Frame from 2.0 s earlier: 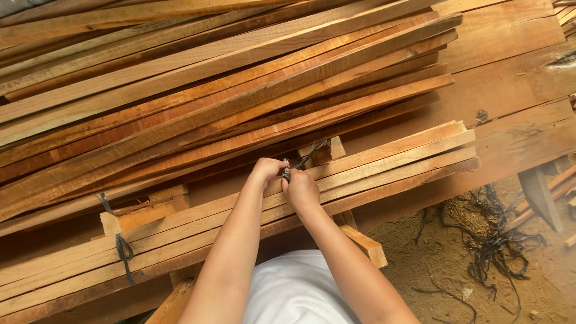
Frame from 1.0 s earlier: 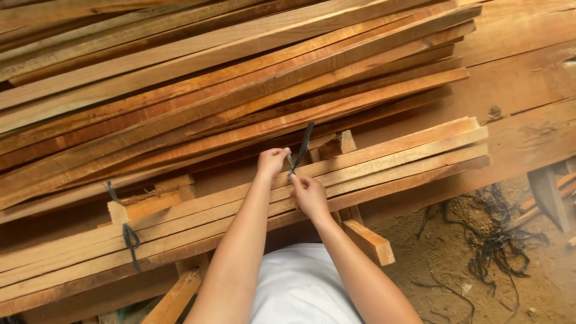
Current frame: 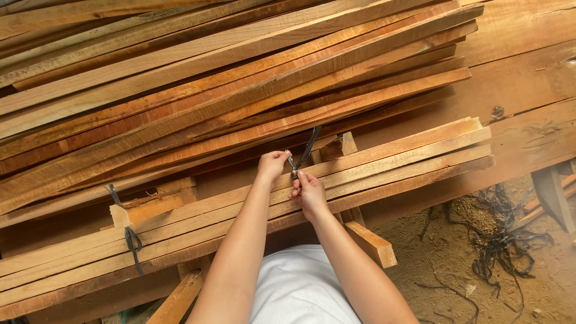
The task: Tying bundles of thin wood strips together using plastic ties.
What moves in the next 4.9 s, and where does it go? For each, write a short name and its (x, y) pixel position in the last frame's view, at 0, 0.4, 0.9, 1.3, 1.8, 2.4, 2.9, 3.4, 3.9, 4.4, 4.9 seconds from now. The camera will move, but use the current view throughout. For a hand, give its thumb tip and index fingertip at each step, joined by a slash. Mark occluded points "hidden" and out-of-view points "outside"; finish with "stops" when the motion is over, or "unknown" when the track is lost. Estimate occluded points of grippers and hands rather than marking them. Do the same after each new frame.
left hand: (290, 154)/(290, 156) (289, 155)/(289, 156) (291, 154)/(290, 156) (291, 154)/(290, 156) (290, 155)/(290, 156) (288, 151)/(287, 152) (288, 150)/(289, 151) (290, 169)/(291, 168) (291, 170)/(290, 169) (239, 182)/(236, 196) (238, 185)/(236, 195)
right hand: (301, 172)/(294, 175) (292, 173)/(288, 178) (296, 173)/(290, 175) (298, 176)/(291, 173) (296, 174)/(291, 181) (300, 180)/(294, 188) (290, 167)/(295, 162) (290, 160)/(293, 158) (291, 155)/(293, 154) (257, 180)/(270, 183) (262, 217)/(268, 184)

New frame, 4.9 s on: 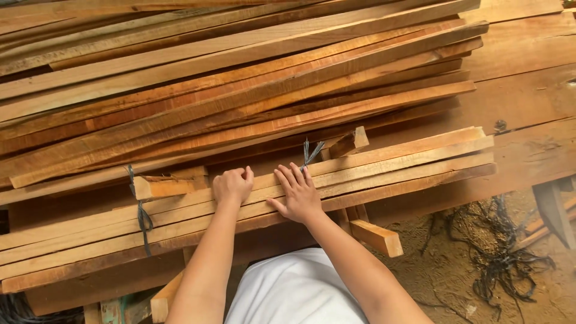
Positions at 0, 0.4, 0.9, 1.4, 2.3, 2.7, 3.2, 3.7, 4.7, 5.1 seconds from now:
bundle of thin wood strips: (236, 209) (240, 211) (227, 212) (227, 212) (227, 212) (252, 209) (252, 209) (233, 208) stops
left hand: (248, 171)/(245, 182) (283, 183)/(281, 172) (375, 202)/(364, 158) (370, 207)/(362, 161) (471, 186)/(464, 142) (468, 184)/(461, 141) (471, 183)/(465, 140) (429, 195)/(412, 145) (405, 178)/(388, 157) (327, 214)/(313, 171)
right hand: (269, 202)/(277, 170) (289, 204)/(284, 174) (393, 196)/(395, 150) (398, 198)/(399, 150) (454, 130)/(450, 130) (476, 126)/(465, 123) (477, 128)/(464, 125) (449, 191)/(440, 146) (407, 191)/(404, 153) (348, 203)/(348, 162)

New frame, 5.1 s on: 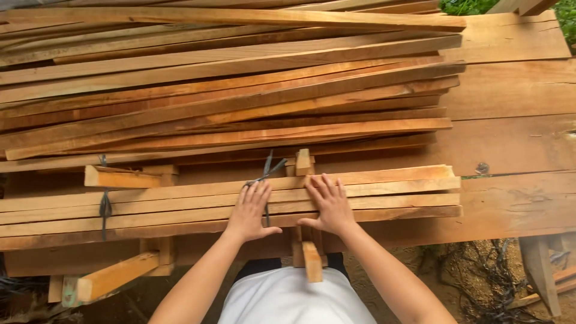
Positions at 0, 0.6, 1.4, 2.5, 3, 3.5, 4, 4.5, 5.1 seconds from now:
bundle of thin wood strips: (191, 209) (191, 209) (191, 209) (191, 209) (191, 209) (184, 204) (177, 207) (183, 208) (176, 210)
left hand: (280, 230)/(271, 187) (278, 232)/(273, 189) (203, 231)/(200, 181) (181, 226)/(180, 192) (92, 216)/(55, 228) (40, 222)/(56, 234) (24, 225)/(55, 227) (12, 230)/(52, 236) (29, 227)/(64, 233)
right hand: (299, 223)/(306, 184) (298, 221)/(304, 185) (211, 233)/(223, 184) (181, 239)/(181, 191) (89, 229)/(93, 199) (50, 211)/(94, 191) (37, 214)/(84, 197) (56, 211)/(99, 196) (64, 222)/(65, 210)

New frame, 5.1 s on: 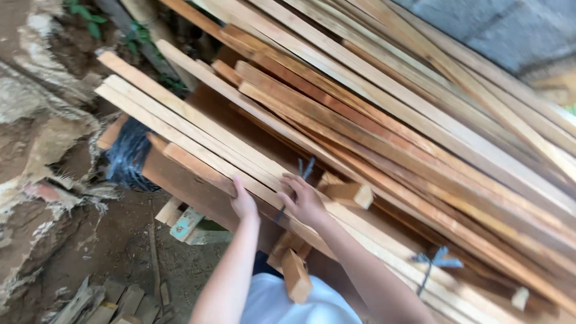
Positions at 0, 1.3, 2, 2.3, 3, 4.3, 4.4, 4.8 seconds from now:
bundle of thin wood strips: (356, 241) (342, 244) (350, 238) (347, 236) (352, 236) (352, 238) (350, 233) (341, 251)
left hand: (241, 174)/(240, 187) (363, 256)/(356, 257) (366, 272)/(366, 261) (356, 260)/(354, 253) (385, 272)/(394, 241) (428, 256)/(391, 260) (428, 256)/(393, 257) (405, 277)/(384, 275)
right hand: (280, 196)/(282, 183) (388, 257)/(388, 241) (411, 291)/(424, 261) (399, 284)/(414, 255) (422, 295)/(433, 271) (421, 291)/(423, 281) (421, 289)/(423, 280) (405, 311)/(415, 273)

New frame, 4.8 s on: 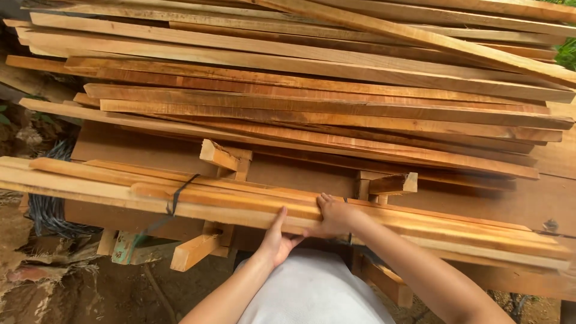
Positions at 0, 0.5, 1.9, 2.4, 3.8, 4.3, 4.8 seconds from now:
bundle of thin wood strips: (268, 209) (267, 205) (270, 197) (266, 213) (267, 197) (261, 203) (260, 201)
left hand: (286, 204)/(289, 211) (236, 193)/(245, 202) (239, 181)/(248, 195) (258, 212)/(257, 221) (286, 202)/(285, 215) (289, 207)/(289, 222) (271, 202)/(274, 219)
right hand: (304, 234)/(320, 198) (292, 217)/(304, 192) (289, 182)/(309, 194) (282, 184)/(295, 195) (298, 227)/(300, 177) (299, 181)/(324, 189) (285, 179)/(299, 180)

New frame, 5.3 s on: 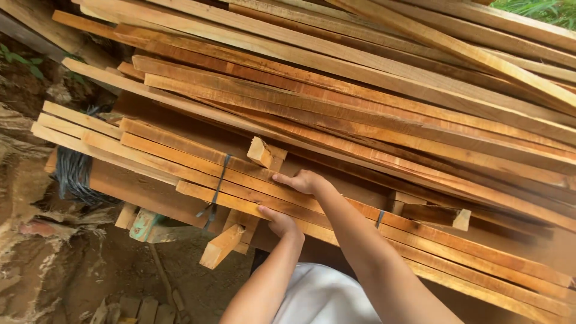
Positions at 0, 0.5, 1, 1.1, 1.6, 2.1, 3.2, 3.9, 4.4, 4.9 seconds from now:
bundle of thin wood strips: (299, 209) (303, 205) (303, 209) (303, 209) (306, 209) (306, 211) (317, 195) (316, 198) (322, 198) (317, 193)
left hand: (260, 196)/(282, 209) (265, 196)/(280, 209) (313, 232)/(311, 233) (332, 222)/(325, 208) (325, 205)/(320, 193) (293, 230)/(297, 230) (322, 224)/(322, 222) (349, 224)/(349, 193) (337, 224)/(342, 174) (303, 209)/(309, 175)
right hand: (276, 180)/(296, 186) (310, 191)/(320, 189) (349, 211)/(363, 206) (347, 211)/(360, 207) (339, 213)/(348, 205) (338, 217)/(344, 203) (350, 228)/(360, 194) (373, 236)/(383, 205) (364, 231)/(372, 196) (325, 216)/(335, 187)

